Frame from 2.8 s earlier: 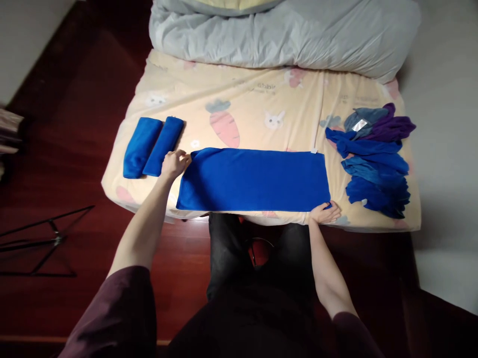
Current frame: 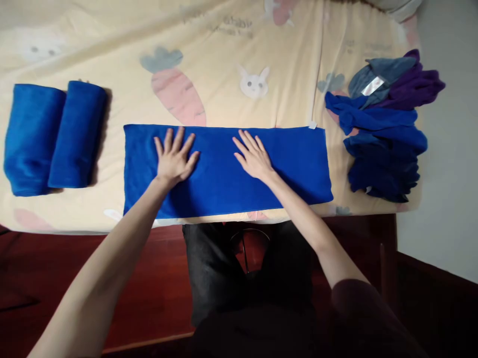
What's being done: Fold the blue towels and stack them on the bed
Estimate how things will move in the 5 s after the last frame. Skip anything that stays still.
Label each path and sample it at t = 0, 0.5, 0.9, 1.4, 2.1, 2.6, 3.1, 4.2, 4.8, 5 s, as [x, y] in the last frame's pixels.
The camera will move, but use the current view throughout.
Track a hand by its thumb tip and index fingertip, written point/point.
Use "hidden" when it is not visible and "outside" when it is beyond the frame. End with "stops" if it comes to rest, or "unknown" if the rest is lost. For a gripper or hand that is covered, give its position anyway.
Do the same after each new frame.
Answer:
blue towel with white tag: [228, 169] [228, 169] [228, 169] [228, 169] [228, 169] [228, 169] [228, 169] [234, 167] [241, 192] [224, 214]
left hand: [200, 152]/[193, 133] [221, 157]/[210, 135] [158, 177]/[144, 154] [236, 187]/[229, 166] [145, 214]/[126, 199] [257, 254]/[255, 236] [250, 220]/[250, 212] [244, 218]/[251, 212] [154, 265]/[169, 258] unknown
right hand: [240, 155]/[237, 135] [267, 149]/[276, 127] [310, 168]/[317, 152] [245, 186]/[245, 165] [320, 193]/[328, 176] [290, 173]/[286, 162] [240, 137]/[238, 128] [240, 117]/[238, 113] [264, 73]/[271, 75] unknown

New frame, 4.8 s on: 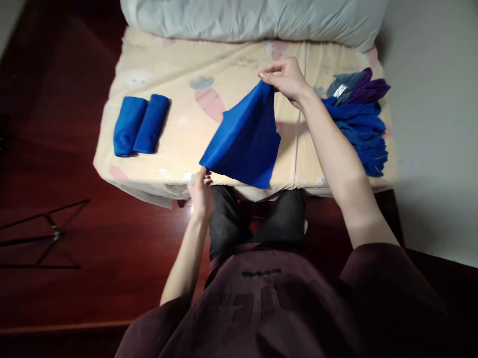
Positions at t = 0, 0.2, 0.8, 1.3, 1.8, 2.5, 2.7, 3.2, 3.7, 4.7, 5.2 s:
blue towel with white tag: [246, 137] [239, 124] [257, 124] [263, 180] [255, 169] [251, 149] [251, 149] [253, 152] [253, 158] stops
left hand: [202, 164]/[206, 171] [163, 121]/[169, 141] outside/[103, 10] [119, 133]/[134, 121] [198, 102]/[190, 105] [221, 174]/[219, 174] [225, 177]/[223, 179] [228, 178]/[224, 184] [229, 182]/[220, 188] [226, 124]/[225, 124] [224, 119]/[223, 119]
right hand: [256, 75]/[259, 76] [278, 53]/[285, 51] [384, 56]/[395, 38] [378, 173]/[384, 150] [320, 124]/[329, 116] unknown

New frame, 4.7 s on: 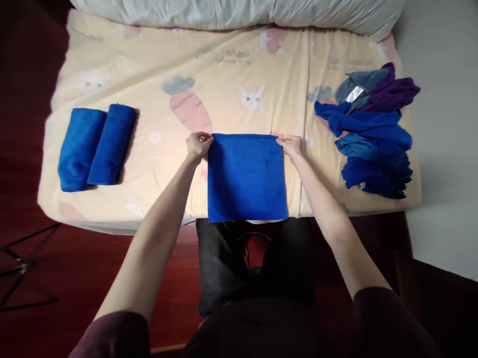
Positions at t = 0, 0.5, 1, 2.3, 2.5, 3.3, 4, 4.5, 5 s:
blue towel with white tag: [246, 177] [246, 174] [246, 174] [246, 161] stops
left hand: [212, 140]/[211, 139] [209, 133]/[208, 132] [215, 139]/[213, 135] [240, 182]/[234, 166] [227, 189]/[219, 172] [220, 230]/[208, 213] [215, 213]/[213, 209] [210, 209]/[210, 214] [215, 214]/[210, 204]
right hand: [275, 141]/[278, 140] [274, 130]/[276, 132] [264, 136]/[271, 132] [255, 171]/[254, 157] [269, 174]/[268, 161] [290, 231]/[291, 222] [285, 212]/[286, 205] [283, 208]/[286, 213] [278, 212]/[281, 203]

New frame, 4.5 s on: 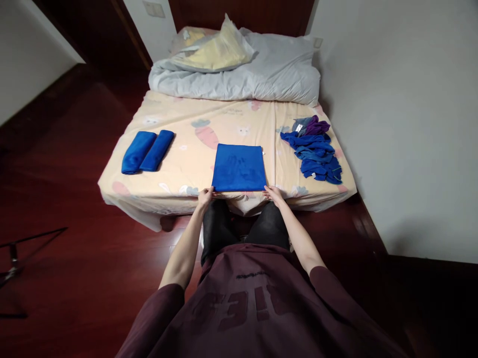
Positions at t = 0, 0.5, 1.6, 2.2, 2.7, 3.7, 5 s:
left hand: [215, 186]/[214, 192] [219, 185]/[216, 182] [216, 182]/[216, 184] [215, 181]/[215, 186] [216, 180]/[215, 186] [219, 191]/[221, 182] [216, 178]/[215, 181]
right hand: [263, 187]/[265, 190] [260, 188]/[262, 184] [263, 180]/[264, 181] [266, 180]/[265, 182] [266, 180]/[265, 181] [260, 188]/[261, 178] [263, 179]/[264, 181]

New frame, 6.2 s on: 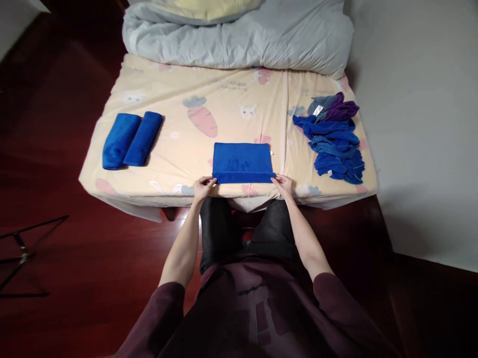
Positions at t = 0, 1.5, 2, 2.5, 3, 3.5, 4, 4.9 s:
right hand: [271, 178]/[273, 176] [273, 177]/[268, 177] [267, 180]/[268, 173] [272, 179]/[269, 173] [272, 174]/[271, 179] [271, 173]/[269, 177] [271, 173]/[270, 177] [269, 178]/[264, 175]

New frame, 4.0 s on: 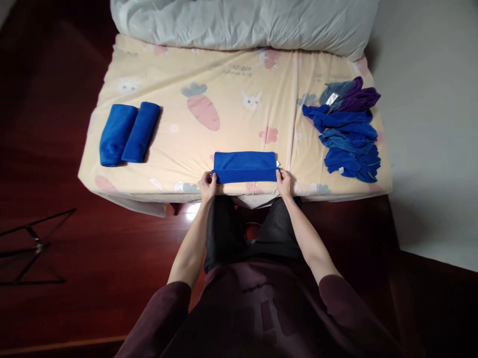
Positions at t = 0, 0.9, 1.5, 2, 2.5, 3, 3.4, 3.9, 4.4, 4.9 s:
blue towel with white tag: [245, 167] [246, 170] [246, 166] [245, 169] [245, 172] [245, 171] [242, 172] [241, 170] [240, 168] [215, 152]
left hand: [216, 173]/[215, 175] [221, 179]/[223, 176] [220, 178]/[219, 172] [215, 172]/[214, 172] [213, 170]/[213, 173] [212, 168]/[209, 173] [229, 186]/[229, 187] [227, 165]/[231, 166] [226, 157]/[230, 157] [203, 134]/[202, 131]
right hand: [278, 171]/[276, 175] [276, 176]/[270, 173] [277, 176]/[273, 167] [276, 170]/[276, 170] [277, 170]/[281, 172] [274, 168]/[276, 170] [254, 165]/[256, 158] [256, 168]/[257, 160] [255, 169]/[256, 160] [224, 175]/[226, 165]

